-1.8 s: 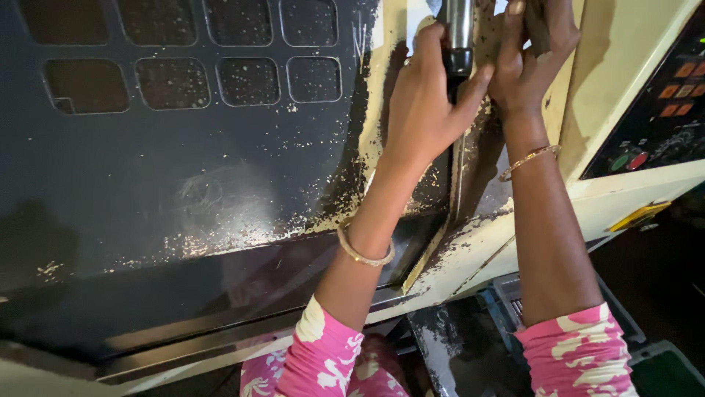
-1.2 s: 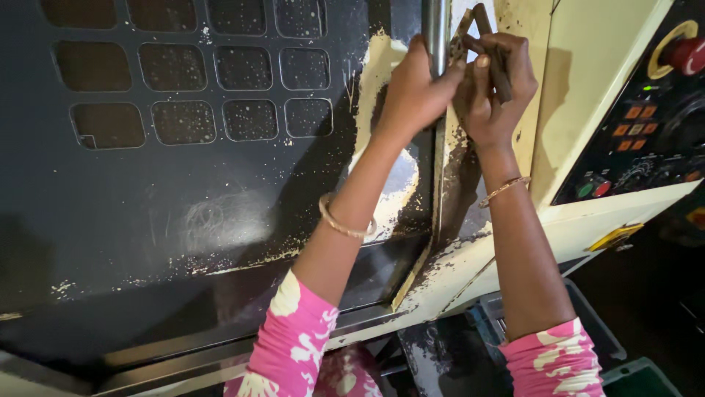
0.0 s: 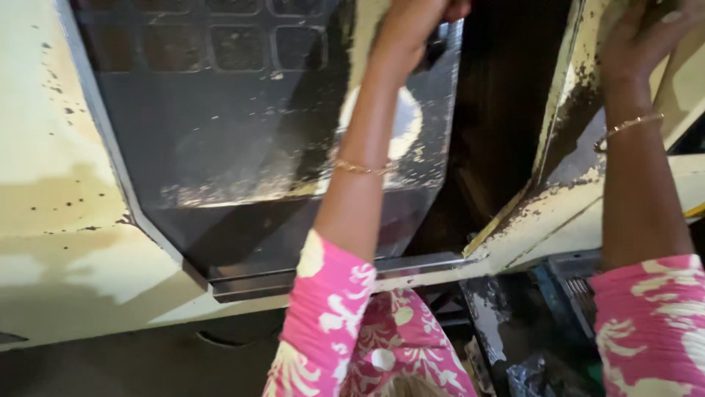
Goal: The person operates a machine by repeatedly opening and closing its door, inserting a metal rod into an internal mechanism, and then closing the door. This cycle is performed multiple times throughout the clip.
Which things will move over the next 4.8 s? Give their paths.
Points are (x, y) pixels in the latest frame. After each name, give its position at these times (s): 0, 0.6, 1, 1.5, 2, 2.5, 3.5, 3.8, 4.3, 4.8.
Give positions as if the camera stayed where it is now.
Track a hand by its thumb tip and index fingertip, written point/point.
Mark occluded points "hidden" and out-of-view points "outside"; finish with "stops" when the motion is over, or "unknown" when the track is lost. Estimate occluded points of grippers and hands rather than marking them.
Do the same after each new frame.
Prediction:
dark sliding machine door with windows: hidden (190, 136) (141, 102) (130, 88) (144, 102) (139, 102) (145, 107) (148, 116) (148, 112) (146, 109)
metal T-handle wrench: (652, 13) outside (333, 93) (264, 101) (272, 92) (247, 75) (268, 49) (269, 52) (267, 51) (267, 72)
right hand: outside outside (305, 79)/(304, 68) (254, 85)/(258, 96) (261, 90)/(263, 94) (247, 61)/(248, 42) (281, 32)/(275, 31) (272, 39)/(265, 33) (253, 49)/(272, 38) (243, 70)/(241, 67)

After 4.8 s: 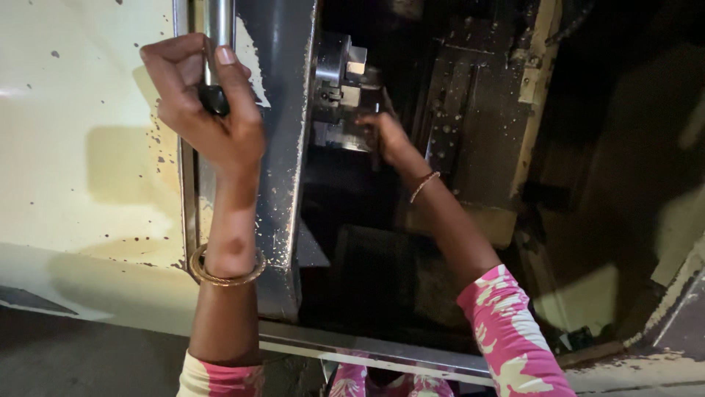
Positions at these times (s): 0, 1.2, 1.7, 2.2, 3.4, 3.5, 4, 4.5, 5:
dark sliding machine door with windows: (273, 149) (293, 154) (279, 161) (274, 166) (389, 213) (400, 206) stops
short shiny metal rod: hidden (396, 124) (373, 297) outside outside outside outside outside outside
left hand: (216, 43)/(204, 42) (237, 53)/(220, 49) (267, 65)/(234, 41) (280, 113)/(282, 110) outside outside outside outside outside
right hand: (360, 119)/(359, 116) (364, 135)/(369, 129) (396, 305)/(383, 297) outside outside outside outside outside outside

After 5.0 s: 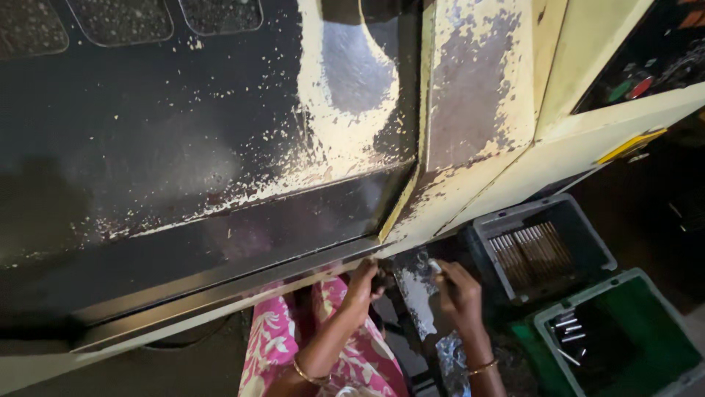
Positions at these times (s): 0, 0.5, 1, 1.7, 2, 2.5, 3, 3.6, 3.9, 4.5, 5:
short shiny metal rod: (436, 268) (393, 284) (396, 293) (399, 295) (404, 298) (508, 237) hidden hidden hidden hidden hidden
small dark metal gauge: (381, 278) (383, 273) (375, 270) (394, 287) (392, 281) (339, 290) (360, 301) (429, 294) hidden hidden hidden
left hand: (374, 263)/(379, 268) (376, 253)/(386, 261) (370, 245)/(378, 263) (394, 264)/(395, 273) (388, 255)/(392, 268) (337, 270)/(342, 285) (358, 288)/(358, 292) (435, 306)/(433, 291) (439, 299)/(439, 288) (405, 196)/(416, 186) (371, 87)/(355, 27)
right hand: (440, 276)/(436, 262) (403, 292)/(397, 280) (406, 298)/(396, 287) (406, 293)/(404, 307) (419, 298)/(407, 300) (514, 242)/(515, 239) (523, 257)/(532, 252) (577, 320)/(588, 325) (553, 324)/(553, 318) (560, 317)/(559, 316) (618, 299)/(611, 288)

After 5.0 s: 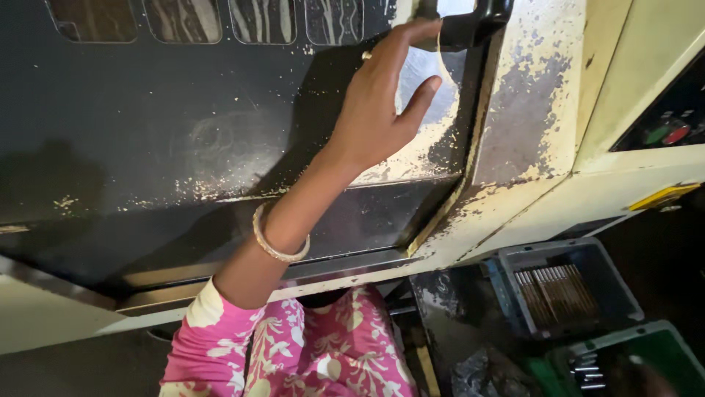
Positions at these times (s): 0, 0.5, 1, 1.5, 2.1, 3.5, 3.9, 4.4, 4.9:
metal T-handle wrench: hidden (574, 232) (637, 5) outside outside outside outside outside outside
left hand: (437, 81)/(432, 28) (496, 100)/outside (499, 93)/outside (499, 91)/outside (498, 85)/outside (495, 84)/outside stops
right hand: (642, 309)/(634, 298) (584, 251)/(585, 239) outside outside outside outside outside outside outside

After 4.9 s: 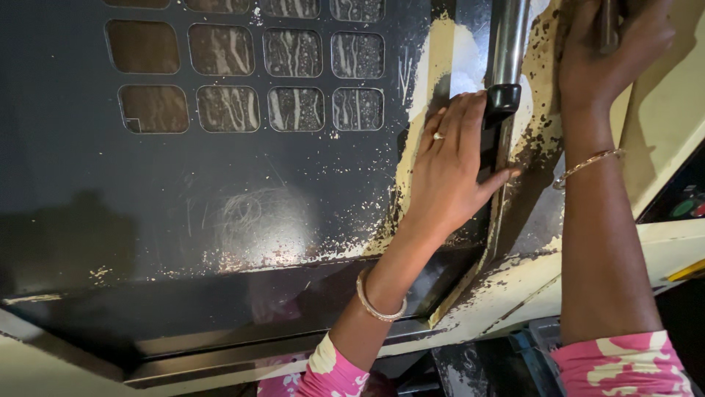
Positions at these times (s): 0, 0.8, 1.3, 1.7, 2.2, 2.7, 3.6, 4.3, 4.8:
right hand: (588, 5)/outside (588, 19)/(614, 10) (590, 14)/(616, 10) (590, 12)/(615, 11) (587, 14)/(612, 4) (585, 21)/(612, 9) unknown

